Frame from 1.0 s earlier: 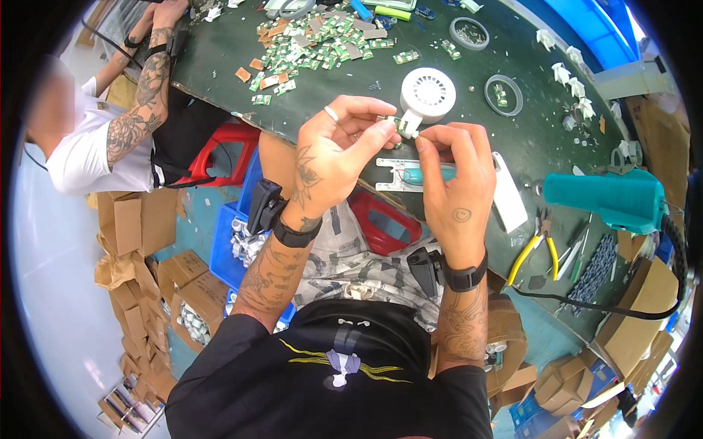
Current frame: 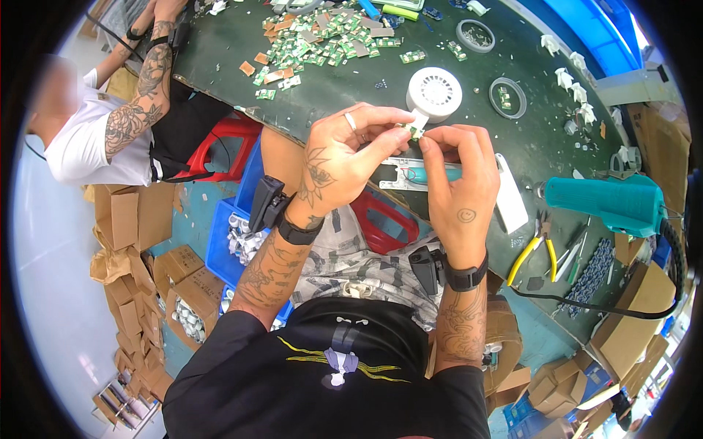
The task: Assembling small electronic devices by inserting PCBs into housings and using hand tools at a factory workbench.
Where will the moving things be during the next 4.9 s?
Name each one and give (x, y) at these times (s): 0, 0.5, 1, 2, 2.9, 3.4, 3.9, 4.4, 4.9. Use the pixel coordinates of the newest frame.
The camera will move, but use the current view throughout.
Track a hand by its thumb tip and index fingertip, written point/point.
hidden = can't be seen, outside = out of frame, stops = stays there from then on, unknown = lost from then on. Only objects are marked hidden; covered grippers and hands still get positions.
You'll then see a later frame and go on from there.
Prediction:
small green circuit board: (414, 131) (411, 136) (413, 139) (421, 149) (426, 151) (420, 145) (414, 139) (426, 146) (431, 142)
white fan handle housing with teal battery: (415, 175) (415, 175) (415, 175) (442, 174) (437, 174) (432, 175) (438, 167) (439, 169) (448, 169)
left hand: (399, 136)/(408, 120) (398, 136)/(406, 127) (400, 137)/(409, 126) (407, 151)/(419, 138) (408, 155)/(421, 143) (407, 156)/(421, 146) (405, 146)/(409, 130) (407, 149)/(411, 135) (415, 117)/(422, 80)
right hand: (427, 144)/(436, 137) (425, 145)/(432, 142) (425, 146)/(432, 142) (431, 162)/(437, 155) (433, 161)/(438, 154) (432, 163)/(435, 154) (432, 173)/(443, 154) (420, 168)/(438, 140) (426, 160)/(442, 140)

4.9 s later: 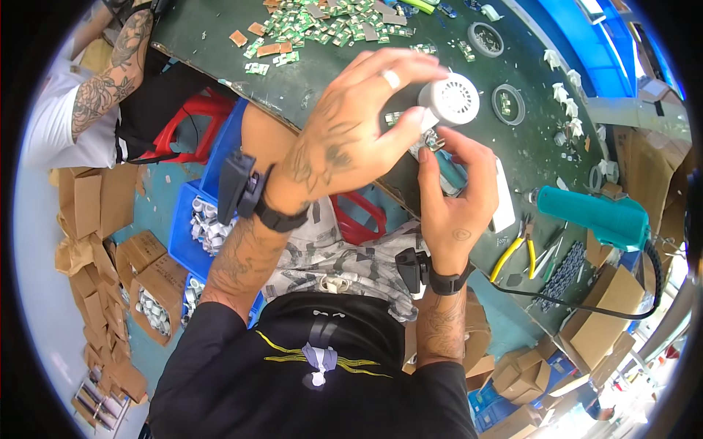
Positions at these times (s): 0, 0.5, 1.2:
white round mini fan head: (450, 100) (433, 87) (396, 98)
left hand: (426, 115)/(439, 79) (423, 116)/(434, 54) (377, 123)/(407, 60)

